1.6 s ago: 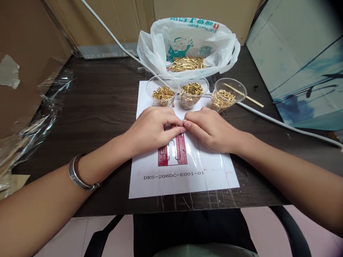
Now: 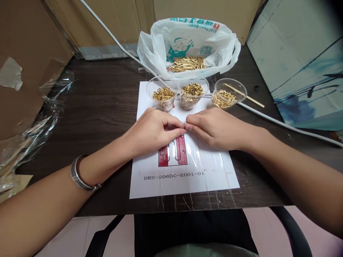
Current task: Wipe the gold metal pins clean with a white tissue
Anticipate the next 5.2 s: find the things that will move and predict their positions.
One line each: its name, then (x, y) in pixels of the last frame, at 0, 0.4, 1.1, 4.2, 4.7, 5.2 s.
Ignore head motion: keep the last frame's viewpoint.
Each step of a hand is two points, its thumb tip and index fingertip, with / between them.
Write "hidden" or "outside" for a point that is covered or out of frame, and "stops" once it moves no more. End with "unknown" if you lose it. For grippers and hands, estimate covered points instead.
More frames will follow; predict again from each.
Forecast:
right hand: (188, 128)/(196, 133) (188, 129)/(195, 132) (190, 131)/(203, 137) unknown

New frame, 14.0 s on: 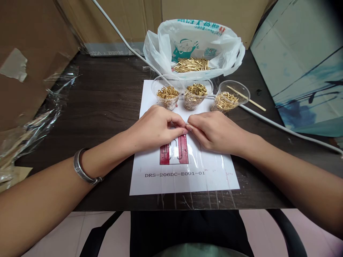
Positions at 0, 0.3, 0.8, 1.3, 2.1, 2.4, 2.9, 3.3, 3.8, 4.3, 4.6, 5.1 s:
crumpled white tissue: hidden hidden hidden hidden hidden hidden hidden (201, 123) (208, 126) (211, 124) (219, 122) (226, 131)
gold metal pin: hidden hidden hidden hidden hidden hidden hidden (187, 127) (188, 124) (189, 125) (193, 121) (196, 123)
left hand: (186, 130)/(186, 131) (185, 130)/(186, 131) (185, 131)/(185, 132) (185, 131)/(185, 132) (182, 121)/(184, 126) (183, 123)/(184, 127) (181, 124)/(183, 126) (183, 132)/(184, 131) (186, 129)/(185, 130) (184, 129)/(185, 130) (187, 125)/(186, 124) (191, 125)/(191, 125)
right hand: (187, 129)/(198, 132) (188, 129)/(199, 132) (189, 126)/(199, 131) (188, 125)/(197, 133) (187, 126)/(194, 133) (185, 126)/(194, 133) (185, 127)/(192, 134) (192, 125)/(206, 132) (195, 128)/(190, 125) (196, 126)/(193, 124) (201, 123)/(198, 122) (205, 129)/(200, 127)

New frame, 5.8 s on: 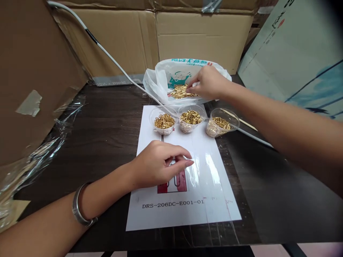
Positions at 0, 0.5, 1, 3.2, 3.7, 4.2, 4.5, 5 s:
crumpled white tissue: hidden hidden (163, 114) hidden hidden (280, 178) (257, 167) (231, 154)
left hand: (190, 164)/(191, 161) (189, 162)/(190, 163) (187, 159)/(189, 163) (191, 152)/(182, 156) (190, 151)/(185, 153) (188, 152)/(185, 153) (188, 153)/(186, 154) (186, 151)/(185, 152)
right hand: (186, 92)/(190, 92) (167, 110)/(161, 114) (164, 121)/(170, 119) unknown

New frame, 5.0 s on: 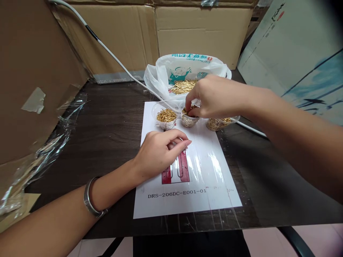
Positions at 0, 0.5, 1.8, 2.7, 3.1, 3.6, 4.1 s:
crumpled white tissue: (232, 141) (215, 134) (212, 136) stops
left hand: (188, 142)/(187, 144) (186, 142)/(188, 142) (186, 147)/(188, 149) (187, 147)/(188, 150) (188, 149)/(188, 152) (188, 146)/(189, 148) (188, 147)/(188, 149)
right hand: (192, 113)/(191, 112) (199, 130)/(192, 132) (195, 135)/(194, 136) (195, 138)/(194, 138) stops

